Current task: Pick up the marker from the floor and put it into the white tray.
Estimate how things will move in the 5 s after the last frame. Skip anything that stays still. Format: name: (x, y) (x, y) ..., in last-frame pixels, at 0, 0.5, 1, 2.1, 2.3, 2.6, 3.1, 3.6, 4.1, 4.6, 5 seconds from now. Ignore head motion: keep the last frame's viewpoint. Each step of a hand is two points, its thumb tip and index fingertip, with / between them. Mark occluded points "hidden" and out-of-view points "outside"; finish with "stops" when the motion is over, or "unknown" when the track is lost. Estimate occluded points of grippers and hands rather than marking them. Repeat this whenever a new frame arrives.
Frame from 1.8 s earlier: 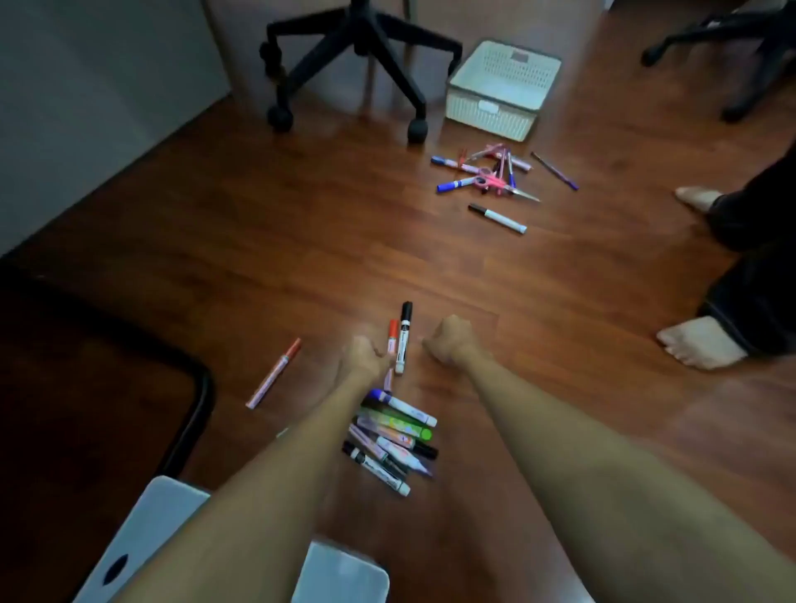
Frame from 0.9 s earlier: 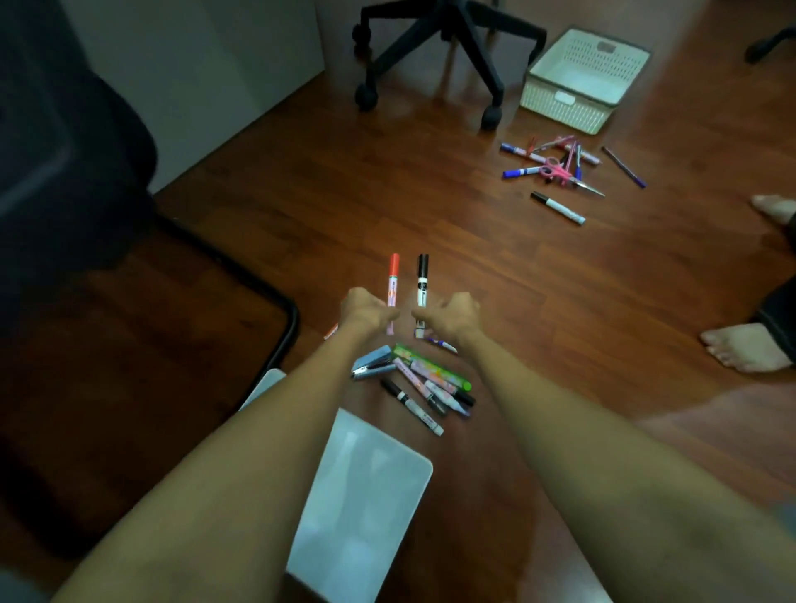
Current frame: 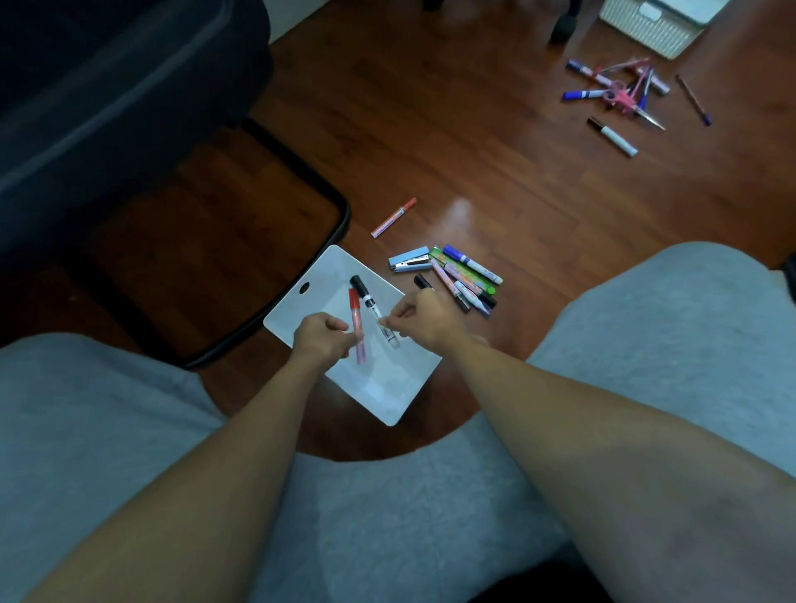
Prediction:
red-capped marker: (357, 323) (370, 335) stops
black-capped white marker: (374, 311) (384, 328) stops
black-capped white marker: (425, 287) (425, 287) (446, 303) (365, 276) (353, 299) (336, 360) stops
black-capped pink marker: (450, 285) (450, 285) (448, 284) (398, 269) (391, 298) (397, 322) stops
light blue stapler: (410, 260) (410, 260) (410, 260) (410, 260) (410, 260) (410, 260) (410, 260) (426, 262) (408, 221) (351, 291) (349, 340)
white and lilac pen: (473, 298) (473, 298) (473, 298) (473, 298) (473, 298) (473, 298) (473, 298) (470, 304) (448, 244) (391, 292) (392, 347)
left hand: (363, 335)/(350, 333) (410, 252)/(405, 256) (434, 287)/(432, 289) (369, 255)/(358, 267) (360, 288)/(348, 289) (380, 260)/(368, 267) (414, 253)/(403, 255) (428, 271)/(413, 260) (416, 240)/(393, 229) (357, 310)/(340, 300) (371, 251)/(360, 253)
right hand: (382, 320)/(390, 327) (459, 265)/(459, 271) (456, 297)/(457, 295) (406, 298)/(409, 302) (400, 322)/(404, 329) (420, 293)/(421, 299) (470, 287)/(475, 287) (472, 303)/(482, 302) (444, 256)/(454, 255) (394, 310)/(404, 313) (423, 279)/(429, 284)

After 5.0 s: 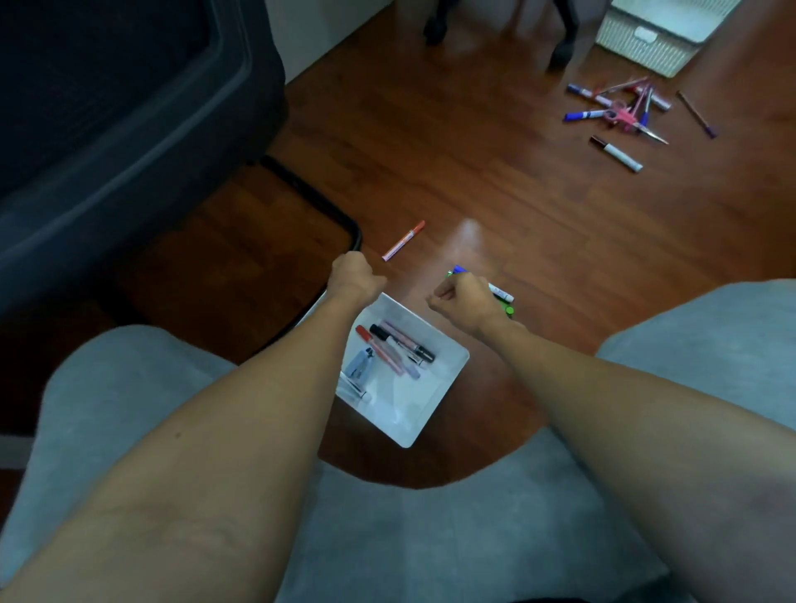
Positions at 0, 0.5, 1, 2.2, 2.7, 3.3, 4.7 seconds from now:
green patterned plastic case: (506, 308) (506, 308) (478, 291) (431, 254) (333, 288) (359, 392) (362, 385)
black-capped pink marker: (479, 299) (479, 299) (480, 310) (462, 274) (386, 296) (388, 363) (388, 356)
blue-capped white marker: (485, 285) (485, 285) (485, 285) (485, 285) (485, 285) (485, 285) (474, 266)
left hand: (379, 276)/(369, 278) (441, 271)/(433, 273) (460, 296)/(456, 279) (414, 284)/(399, 272) (326, 320)/(316, 320) (350, 339)/(343, 349) (394, 243)/(384, 248)
right hand: (431, 301)/(437, 306) (497, 304)/(501, 298) (493, 330)/(496, 328) (477, 299)/(481, 303) (403, 322)/(407, 321) (390, 348)/(400, 350) (477, 276)/(480, 277)

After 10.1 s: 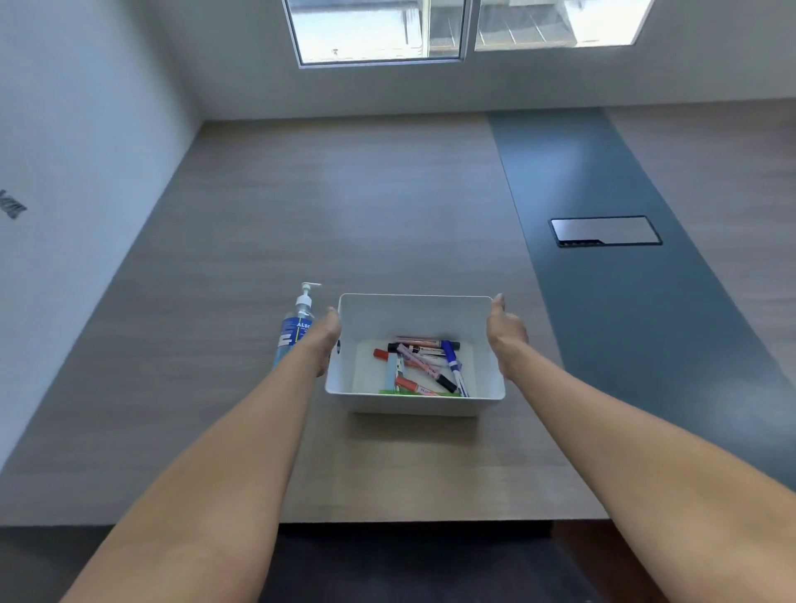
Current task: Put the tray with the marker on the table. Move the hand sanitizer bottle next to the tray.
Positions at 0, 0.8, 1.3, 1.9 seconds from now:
blue hand sanitizer pump bottle: (295, 333) (295, 333) (293, 341) (273, 305)
left hand: (339, 312)/(351, 333) (250, 273)/(243, 281) (282, 335)/(284, 347) (269, 329)/(261, 301)
right hand: (501, 296)/(492, 321) (316, 272)/(335, 266) (281, 336)/(300, 346) (256, 329)/(289, 310)

